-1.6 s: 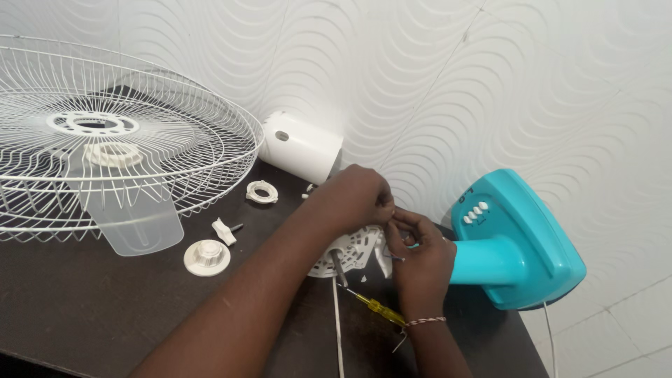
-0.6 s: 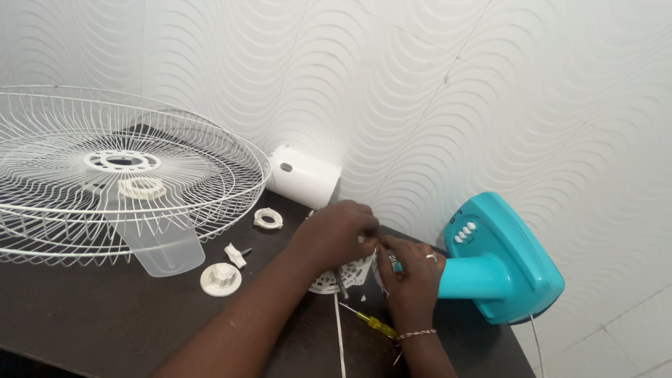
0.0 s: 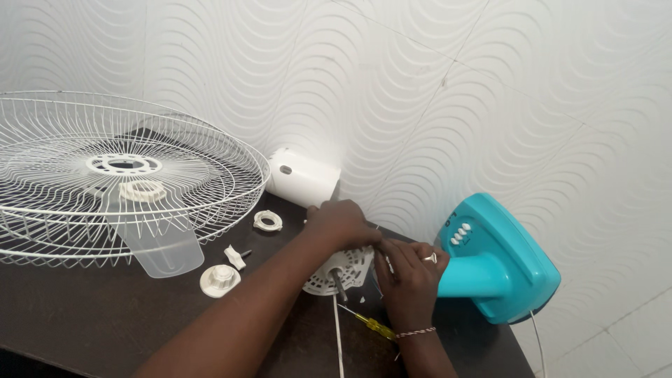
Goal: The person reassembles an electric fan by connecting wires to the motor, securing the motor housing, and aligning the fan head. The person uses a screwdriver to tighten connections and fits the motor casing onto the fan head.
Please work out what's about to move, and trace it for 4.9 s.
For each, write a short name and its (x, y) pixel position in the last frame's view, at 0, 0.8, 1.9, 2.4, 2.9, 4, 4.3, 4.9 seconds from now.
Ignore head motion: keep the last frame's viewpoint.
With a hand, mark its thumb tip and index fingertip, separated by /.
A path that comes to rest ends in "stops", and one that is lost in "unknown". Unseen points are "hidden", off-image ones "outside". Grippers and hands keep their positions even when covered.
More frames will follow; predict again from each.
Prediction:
left hand: (378, 243)/(358, 236) (379, 242)/(378, 234) (377, 243)/(381, 239) (384, 240)/(377, 236) (381, 240)/(365, 241) (340, 197)/(330, 200) (332, 211)/(324, 210) (240, 273)/(257, 252)
right hand: (376, 255)/(380, 243) (378, 249)/(385, 245) (379, 249)/(387, 246) (381, 249)/(385, 240) (382, 252)/(387, 244) (435, 250)/(432, 245) (430, 255)/(430, 250) (433, 268)/(434, 263)

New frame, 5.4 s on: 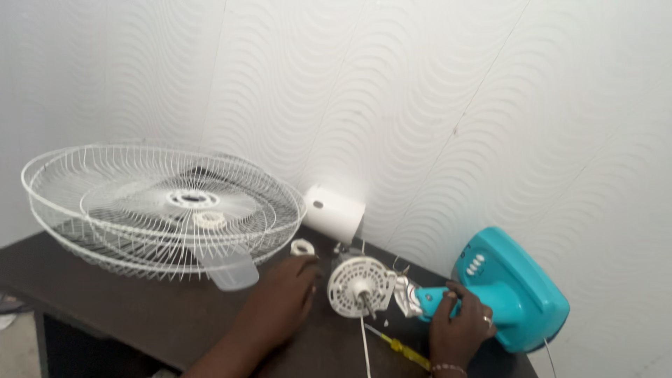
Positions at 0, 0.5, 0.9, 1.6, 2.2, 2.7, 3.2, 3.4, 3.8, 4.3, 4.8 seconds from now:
white cylindrical motor casing: (333, 214) (341, 209) (341, 208) (333, 209) (341, 209) (339, 222) (334, 218) (333, 219) (334, 220) (339, 222) (351, 233)
left hand: (312, 291)/(318, 276) (334, 231)/(335, 210) (357, 230)/(340, 198) (332, 224)/(330, 198) (332, 240)/(344, 203) (329, 246)/(339, 220) (324, 245)/(330, 220) (326, 246)/(332, 220) (331, 246)/(338, 225) (335, 245)/(337, 225) (344, 249)/(347, 232)
right hand: (449, 294)/(450, 287) (451, 290)/(449, 284) (450, 288)/(449, 282) (446, 287)/(445, 281) (449, 288)/(447, 283) (416, 297)/(421, 285) (380, 279)/(370, 310) (377, 276)/(366, 311) (362, 289)/(349, 304) (370, 287)/(356, 293) (374, 287)/(358, 294)

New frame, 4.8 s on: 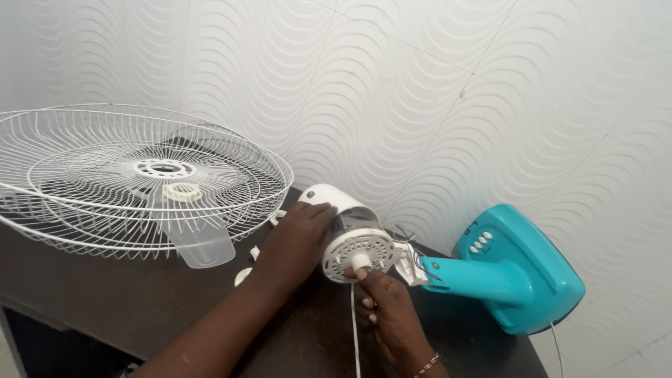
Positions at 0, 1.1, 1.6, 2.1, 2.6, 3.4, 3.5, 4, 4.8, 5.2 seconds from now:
white cylindrical motor casing: (335, 211) (335, 234) (336, 241) (329, 236) (333, 246) (332, 249) (331, 247) (327, 258) (330, 259) (335, 255)
left hand: (329, 229)/(333, 211) (341, 236)/(301, 201) (340, 255)/(295, 204) (328, 243)/(288, 209) (327, 256)/(289, 218) (324, 259)/(282, 217) (326, 261)/(285, 208) (333, 255)/(287, 224) (332, 248)/(294, 226) (333, 243)/(287, 226)
right hand: (361, 270)/(345, 277) (361, 317)/(345, 314) (366, 314)/(347, 314) (360, 315)/(343, 315) (362, 312)/(344, 314) (361, 312)/(341, 316) (359, 312)/(340, 316) (358, 313)/(337, 321) (369, 307)/(351, 323) (357, 308)/(345, 321)

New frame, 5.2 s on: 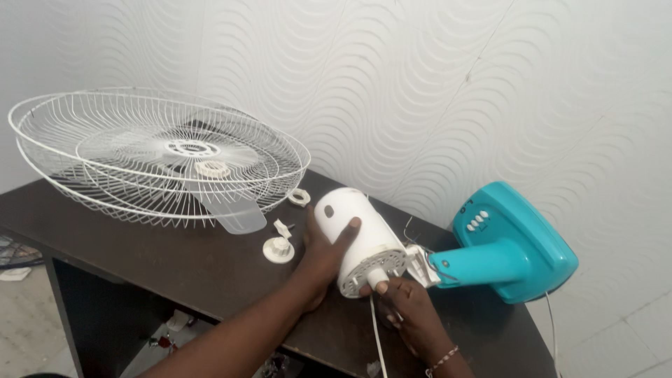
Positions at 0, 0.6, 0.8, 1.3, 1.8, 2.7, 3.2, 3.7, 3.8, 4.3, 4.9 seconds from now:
white cylindrical motor casing: (356, 236) (360, 228) (358, 225) (354, 219) (362, 237) (356, 238) (348, 231) (353, 224) stops
teal table fan body with motor: (489, 262) (492, 264) (491, 265) (499, 266) (497, 273) (490, 232) (490, 246) (500, 250) stops
left hand: (357, 224)/(309, 211) (375, 256)/(322, 203) (369, 241)/(322, 203) (374, 215)/(359, 213) (376, 204)/(373, 231) (349, 182)/(356, 212) (350, 174)/(353, 207) (362, 169)/(357, 199) (363, 167)/(356, 196) (359, 166)/(351, 186) (354, 167)/(363, 177)
right hand: (378, 282)/(366, 296) (389, 272)/(364, 290) (388, 271)/(368, 295) (396, 276)/(401, 269) (422, 298)/(466, 266) (437, 236)/(439, 202) (431, 229)/(440, 196) (435, 234)/(439, 196) (435, 234)/(438, 199) (425, 221)/(441, 207) (420, 229)/(438, 203)

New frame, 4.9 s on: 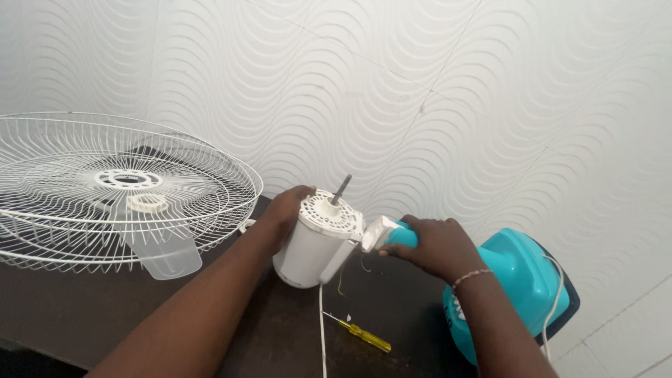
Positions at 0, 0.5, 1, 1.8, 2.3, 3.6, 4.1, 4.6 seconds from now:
teal table fan body with motor: (470, 277) (468, 278) (463, 287) (472, 288) (458, 298) (451, 290) (446, 284) (447, 284)
left hand: (311, 189)/(323, 200) (307, 188)/(319, 202) (310, 188)/(320, 202) (306, 187)/(321, 201) (308, 188)/(323, 203) (298, 188)/(319, 194) (338, 259)/(303, 188) (341, 256)/(304, 185)
right hand: (381, 254)/(402, 224) (378, 259)/(399, 230) (389, 285)/(409, 226) (386, 285)/(403, 240) (367, 284)/(389, 243) (338, 257)/(349, 219) (348, 256)/(362, 215) (353, 255)/(359, 211)

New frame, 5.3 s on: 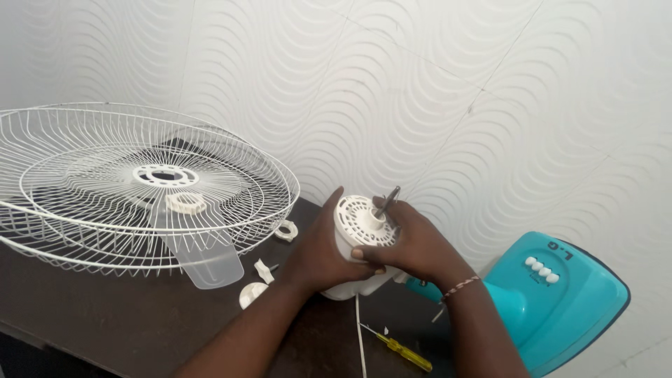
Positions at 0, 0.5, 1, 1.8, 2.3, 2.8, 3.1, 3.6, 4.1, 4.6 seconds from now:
teal table fan body with motor: (496, 306) (499, 306) (497, 304) (500, 303) (498, 304) (498, 310) (498, 311) (508, 316) (503, 310) (495, 297)
left hand: (376, 273)/(336, 189) (378, 267)/(338, 193) (375, 258)/(331, 191) (375, 260)/(339, 190) (380, 260)/(340, 188) (381, 255)/(347, 189) (380, 248)/(347, 190) (376, 242)/(348, 187) (373, 241)/(347, 188) (343, 201)/(355, 200)
right hand: (357, 254)/(378, 202) (355, 250)/(378, 210) (353, 246)/(378, 212) (402, 220)/(392, 225) (387, 259)/(403, 228) (379, 263)/(385, 234) (379, 259)/(388, 234) (377, 256)/(398, 232) (385, 256)/(394, 236) (419, 235)/(391, 228)

